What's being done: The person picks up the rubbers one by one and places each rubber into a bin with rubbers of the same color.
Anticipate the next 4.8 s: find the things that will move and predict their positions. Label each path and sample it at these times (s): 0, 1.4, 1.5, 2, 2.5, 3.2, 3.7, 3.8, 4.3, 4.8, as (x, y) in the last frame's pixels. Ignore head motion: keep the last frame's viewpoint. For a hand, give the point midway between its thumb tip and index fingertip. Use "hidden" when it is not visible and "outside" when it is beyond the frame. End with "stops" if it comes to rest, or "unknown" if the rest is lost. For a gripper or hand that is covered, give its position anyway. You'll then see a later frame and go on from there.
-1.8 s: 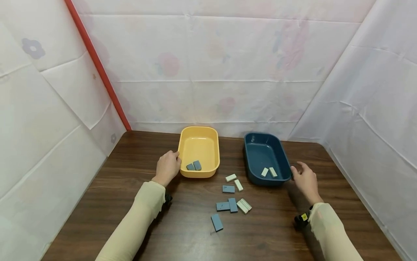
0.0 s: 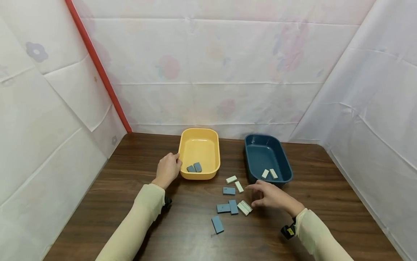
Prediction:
white rectangular rubber: (247, 206) (247, 206) (247, 206) (246, 206) (246, 205) (249, 195) (257, 182) (258, 178) (262, 165) (260, 168)
right hand: (243, 197) (240, 207) (240, 208) (240, 208) (241, 209) (243, 197) (250, 184) (252, 180) (256, 167) (254, 170)

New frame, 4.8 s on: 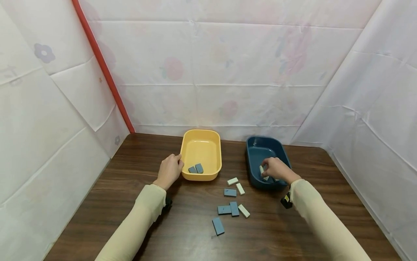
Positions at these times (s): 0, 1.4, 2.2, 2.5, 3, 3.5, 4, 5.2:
left hand: (175, 159) (175, 158) (175, 158) (175, 158) (175, 158) (175, 158) (181, 158) (221, 204)
right hand: (256, 172) (255, 169) (273, 165) (281, 166) (289, 172) stops

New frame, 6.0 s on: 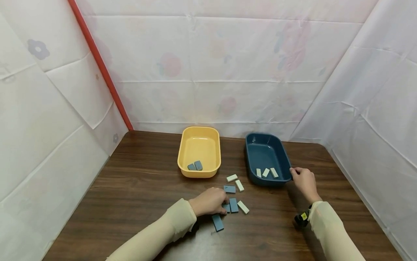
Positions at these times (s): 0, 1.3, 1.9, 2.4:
blue-gray rectangular rubber: (224, 207) (217, 177) (207, 159) (209, 162)
left hand: (223, 211) (215, 181) (204, 162) (205, 166)

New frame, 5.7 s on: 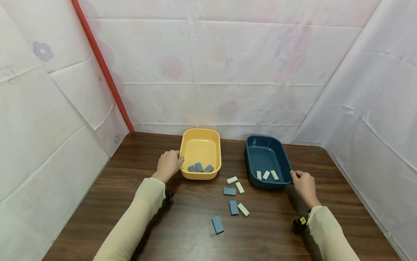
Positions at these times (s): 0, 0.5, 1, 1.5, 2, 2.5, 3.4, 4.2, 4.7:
right hand: (288, 173) (288, 173) (288, 173) (288, 170) (280, 167) (262, 171) (239, 197) (233, 209) (234, 210)

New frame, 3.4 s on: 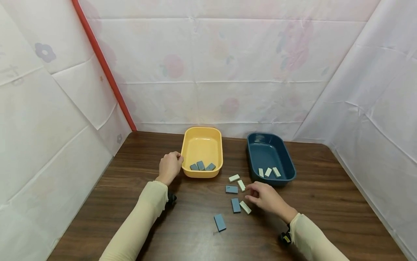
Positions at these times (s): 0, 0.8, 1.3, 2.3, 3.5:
white rectangular rubber: (245, 207) (244, 206) (245, 207) (252, 188) (260, 160)
right hand: (241, 195) (235, 207) (236, 208) (243, 189) (253, 161)

